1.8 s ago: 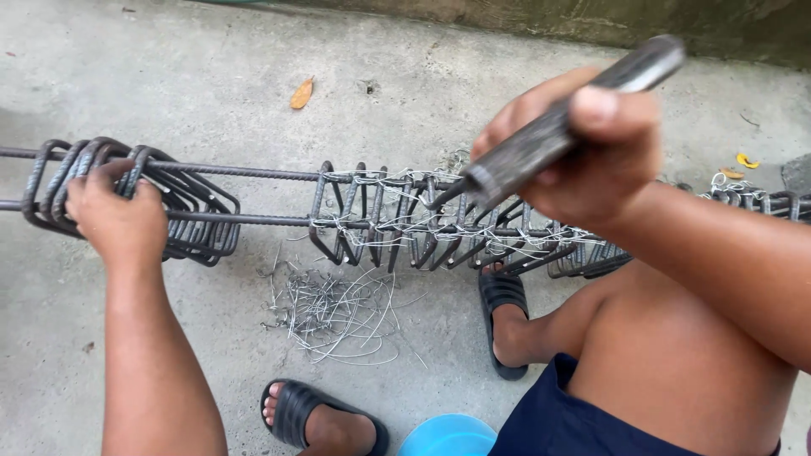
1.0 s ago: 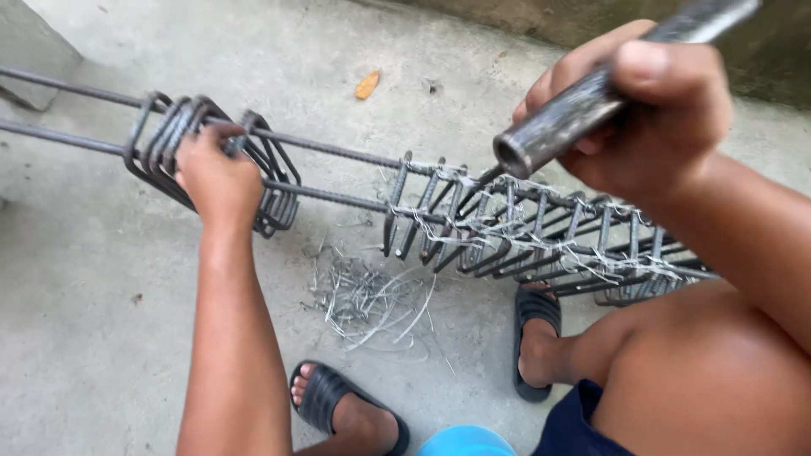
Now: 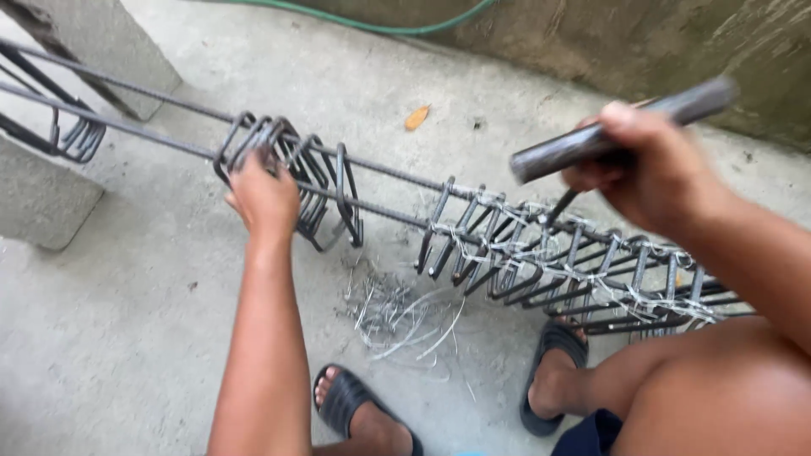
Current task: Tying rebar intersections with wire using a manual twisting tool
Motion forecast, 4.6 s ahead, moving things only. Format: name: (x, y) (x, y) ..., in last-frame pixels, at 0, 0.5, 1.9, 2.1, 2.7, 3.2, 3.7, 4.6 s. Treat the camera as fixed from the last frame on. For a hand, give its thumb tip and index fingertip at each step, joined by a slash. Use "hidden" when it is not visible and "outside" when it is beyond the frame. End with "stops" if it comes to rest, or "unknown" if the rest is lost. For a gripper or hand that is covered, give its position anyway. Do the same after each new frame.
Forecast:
T-handled metal wire twisting hook: (621, 132) outside (634, 141) (535, 189) (481, 172) (577, 126) (524, 92) (504, 111)
rectangular rebar stirrup: (347, 196) (352, 187) (417, 221) (421, 226) (412, 231) (411, 224) (414, 208) (416, 204)
left hand: (282, 162)/(269, 141) (338, 168)/(329, 172) (433, 216)/(430, 225) (410, 222)/(410, 232) (405, 226)/(409, 238) (438, 216)/(436, 228) (464, 210)/(460, 219) (442, 194)/(428, 199)
right hand: (618, 110)/(589, 138) outside (650, 119)/(610, 151) (548, 163)/(505, 193) (468, 158)/(460, 188) (561, 113)/(531, 131) (516, 81)/(504, 102) (504, 96)/(480, 122)

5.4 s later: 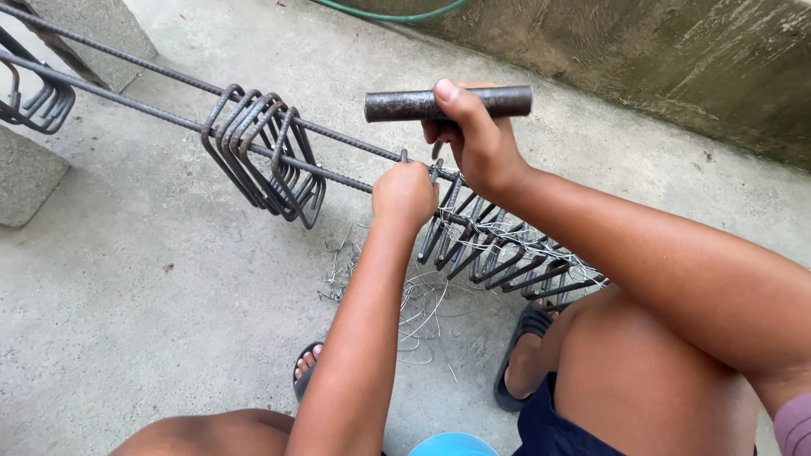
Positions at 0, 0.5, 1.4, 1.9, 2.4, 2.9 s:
T-handled metal wire twisting hook: (447, 104) (442, 110) (806, 150) (795, 194) outside (692, 186)
left hand: (431, 185)/(418, 187) (433, 187)/(421, 193) (392, 184)/(382, 181) (474, 18)/(476, 23) (580, 96)/(561, 108) (569, 130)/(549, 132)
right hand: (447, 87)/(434, 118) (437, 87)/(432, 118) (804, 171)/outside (751, 225)/(801, 206) outside (682, 181)/(659, 208)

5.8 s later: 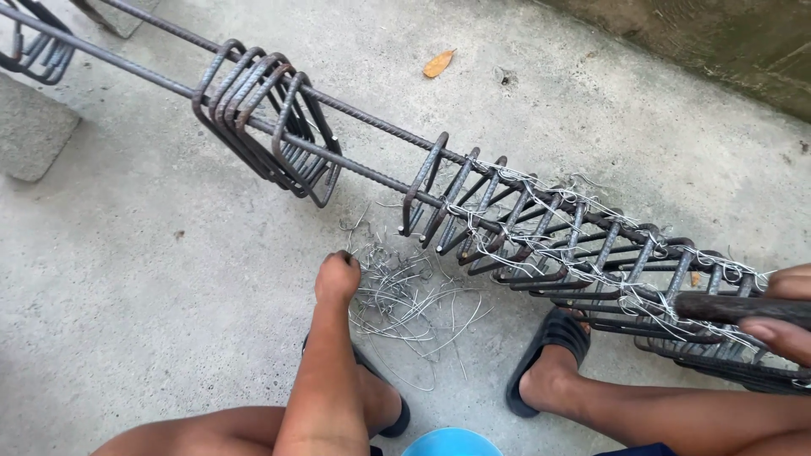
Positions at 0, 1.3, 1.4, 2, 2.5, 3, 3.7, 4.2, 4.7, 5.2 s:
T-handled metal wire twisting hook: (767, 312) (775, 318) (774, 321) (748, 274) (717, 241) (801, 211) outside outside outside (763, 277)
piece of silver tie wire: hidden hidden (441, 275) (450, 267) (479, 301) (672, 271) (666, 279) (671, 277) (680, 328) (681, 305)
left hand: (351, 261)/(350, 262) (429, 280)/(427, 282) (434, 280)/(426, 271) (435, 273)/(434, 269) (483, 290)/(480, 289) (584, 258)/(576, 271) (667, 249)/(753, 305) (655, 241)/(730, 293) (717, 319)/(670, 320) (687, 345)/(649, 304)
right hand: (743, 325)/(760, 326) (727, 330)/(749, 338) (731, 335)/(751, 344) (705, 289)/(740, 318) (680, 275)/(680, 264) (689, 249)/(692, 247) (715, 243)/(742, 227) (730, 235)/(782, 245) outside/(730, 232) (703, 312)/(694, 279)

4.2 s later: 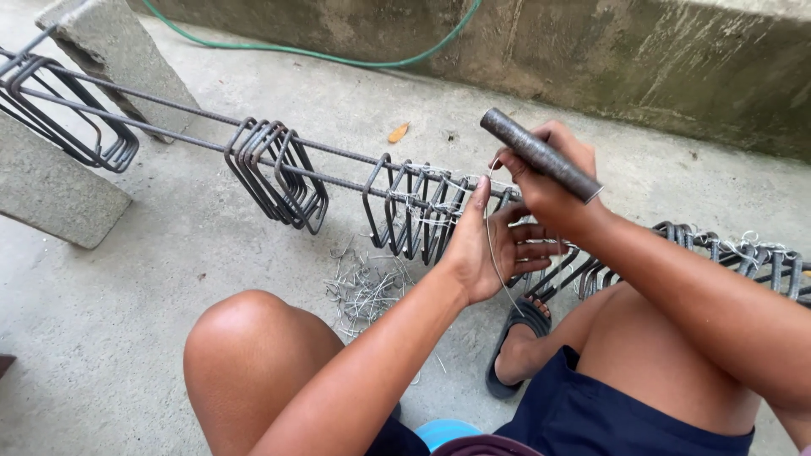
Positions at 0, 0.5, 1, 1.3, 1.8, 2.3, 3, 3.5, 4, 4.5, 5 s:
T-handled metal wire twisting hook: (541, 156) (555, 139) (529, 177) (525, 160) (508, 153) (522, 172) (520, 199) (519, 211) (552, 176) (531, 235) (403, 170)
piece of silver tie wire: (489, 190) (514, 229) (497, 204) (485, 189) (443, 151) (441, 158) (455, 197) (435, 224) (450, 225) (343, 190) (342, 210)
left hand: (480, 174)/(543, 207) (523, 212)/(521, 236) (498, 220)/(485, 211) (478, 190)/(465, 185) (403, 163)/(396, 162) (385, 156)/(401, 156) (423, 209)/(416, 212) (417, 240)/(403, 240) (409, 237)/(390, 234) (327, 208)/(332, 233) (330, 231)/(333, 253)
right hand: (490, 149)/(512, 149) (534, 130)/(519, 164) (506, 203)/(505, 192) (498, 204)/(496, 180) (483, 168)/(483, 150) (488, 180)/(488, 153) (485, 205)/(480, 172) (473, 224)/(459, 204) (510, 186)/(509, 201) (501, 255)/(527, 249) (381, 183)/(406, 173)

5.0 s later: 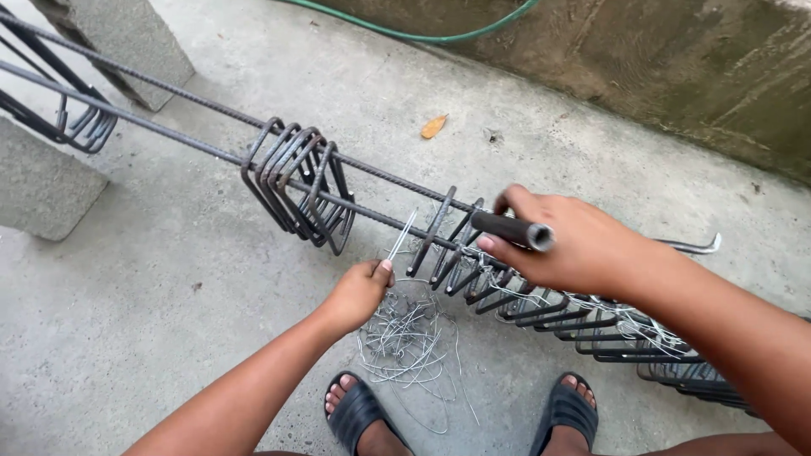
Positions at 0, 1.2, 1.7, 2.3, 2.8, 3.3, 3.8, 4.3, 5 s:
T-handled metal wire twisting hook: (512, 229) (425, 183) (413, 211) (451, 159) (444, 161) (438, 166) (433, 170) (441, 145) (646, 209)
piece of silver tie wire: (400, 239) (403, 243) (399, 250) (423, 206) (417, 205) (420, 208) (417, 209) (430, 211) (587, 270)
left hand: (386, 264)/(388, 290) (388, 274)/(398, 300) (396, 268)/(406, 292) (419, 230)/(421, 244) (413, 223)/(423, 246) (417, 227)/(421, 249) (412, 234)/(421, 249) (419, 231)/(431, 242) (533, 292)/(533, 315)
right hand: (483, 244)/(511, 231) (405, 191)/(446, 219) (397, 229)/(437, 246) (430, 166)/(468, 194) (425, 169)/(459, 194) (421, 176)/(454, 196) (418, 179)/(446, 189) (420, 160)/(441, 153) (621, 231)/(637, 227)

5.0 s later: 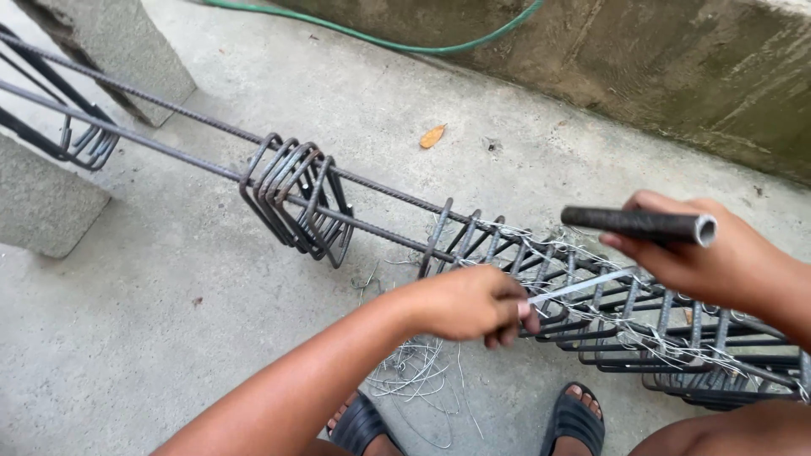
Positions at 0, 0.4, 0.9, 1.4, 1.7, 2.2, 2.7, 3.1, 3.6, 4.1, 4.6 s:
T-handled metal wire twisting hook: (637, 224) (742, 307) (747, 294) (705, 271) (719, 288) (749, 298) (680, 302) (677, 350) (654, 367) (682, 260) (701, 224)
piece of silver tie wire: (580, 286) (688, 388) (680, 329) (651, 300) (662, 309) (684, 329) (640, 315) (634, 349) (600, 364) (545, 297) (624, 304)
left hand: (527, 309)/(527, 333) (625, 432)/(636, 455) (644, 333)/(607, 360) (633, 300)/(605, 313) (642, 317)/(616, 329) (673, 332)/(639, 346) (625, 313)/(596, 330) (615, 353)/(578, 352) (575, 369)/(543, 381) (485, 288)/(474, 288) (584, 316)/(576, 302)
right hand: (614, 246)/(630, 242) (700, 333)/(711, 321) (712, 302)/(738, 306) (687, 280)/(707, 284) (676, 296)/(702, 298) (703, 309)/(712, 306) (660, 313)/(694, 320) (647, 368)/(683, 363) (616, 374)/(655, 367) (641, 264)/(651, 270) (683, 215)/(629, 237)

